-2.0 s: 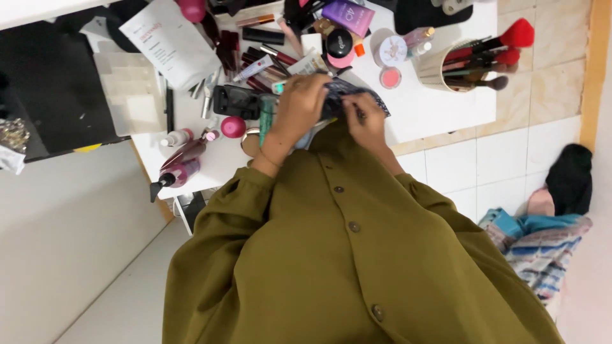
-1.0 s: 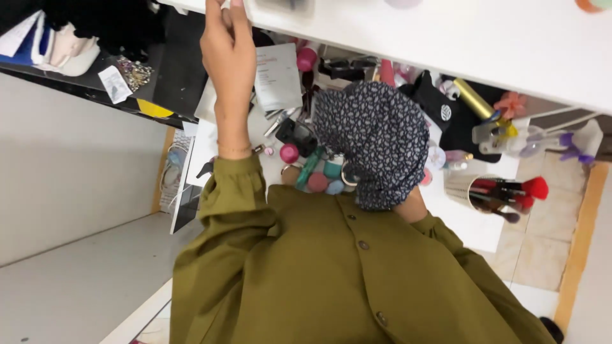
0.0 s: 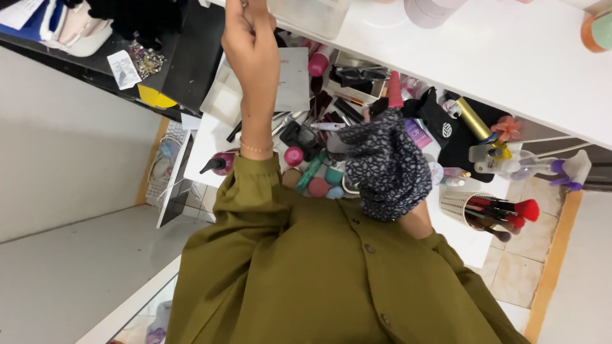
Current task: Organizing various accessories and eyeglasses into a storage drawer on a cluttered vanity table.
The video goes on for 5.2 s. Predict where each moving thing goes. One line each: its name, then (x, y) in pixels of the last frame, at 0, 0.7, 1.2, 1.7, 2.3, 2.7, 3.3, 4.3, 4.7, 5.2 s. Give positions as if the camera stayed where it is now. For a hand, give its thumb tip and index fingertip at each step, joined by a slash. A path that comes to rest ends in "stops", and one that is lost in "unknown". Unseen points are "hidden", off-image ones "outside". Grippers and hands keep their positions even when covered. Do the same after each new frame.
dark floral patterned cloth: (384, 167) (391, 37) (305, 60) (287, 52) (265, 51) (271, 48) (273, 45) (288, 69) (310, 55) outside
clear plastic drawer: (301, 15) (225, 29) (210, 17) (218, 15) (232, 18) (236, 17) (241, 14) (234, 9) (231, 6) (244, 3)
left hand: outside/(264, 1) (224, 60)/(243, 68) (237, 68)/(252, 79) (231, 65)/(253, 95) (222, 61)/(257, 97) (214, 56)/(250, 88) (210, 42)/(244, 75) (221, 42)/(242, 74) (223, 41)/(247, 65) (227, 39)/(249, 60)
right hand: (387, 210)/(384, 199) (332, 136)/(331, 131) (256, 37)/(262, 35) (253, 32)/(260, 31) (236, 39)/(254, 39) (243, 23)/(261, 23) (269, 28)/(271, 34) (253, 75)/(329, 59) (263, 25)/(310, 12) (204, 4)/outside

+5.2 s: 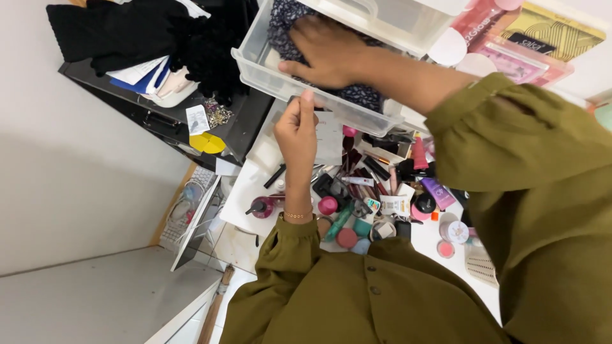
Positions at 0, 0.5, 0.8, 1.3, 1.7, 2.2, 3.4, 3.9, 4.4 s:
dark floral patterned cloth: (320, 53) (322, 50) (320, 55) (314, 50) (339, 81) (337, 76) (304, 54) stops
left hand: (306, 95)/(318, 112) (312, 94)/(324, 110) (312, 94)/(323, 108) (315, 96)/(322, 118) (318, 97)/(324, 115) (319, 95)/(328, 111) (308, 97)/(319, 111) stops
right hand: (286, 66)/(297, 24) (288, 48)/(301, 18) (277, 43)/(300, 15) (295, 57)/(291, 66) (330, 63)/(324, 75) (360, 102)/(362, 97) (302, 73)/(287, 55) (300, 74)/(289, 51) (314, 83)/(305, 78)

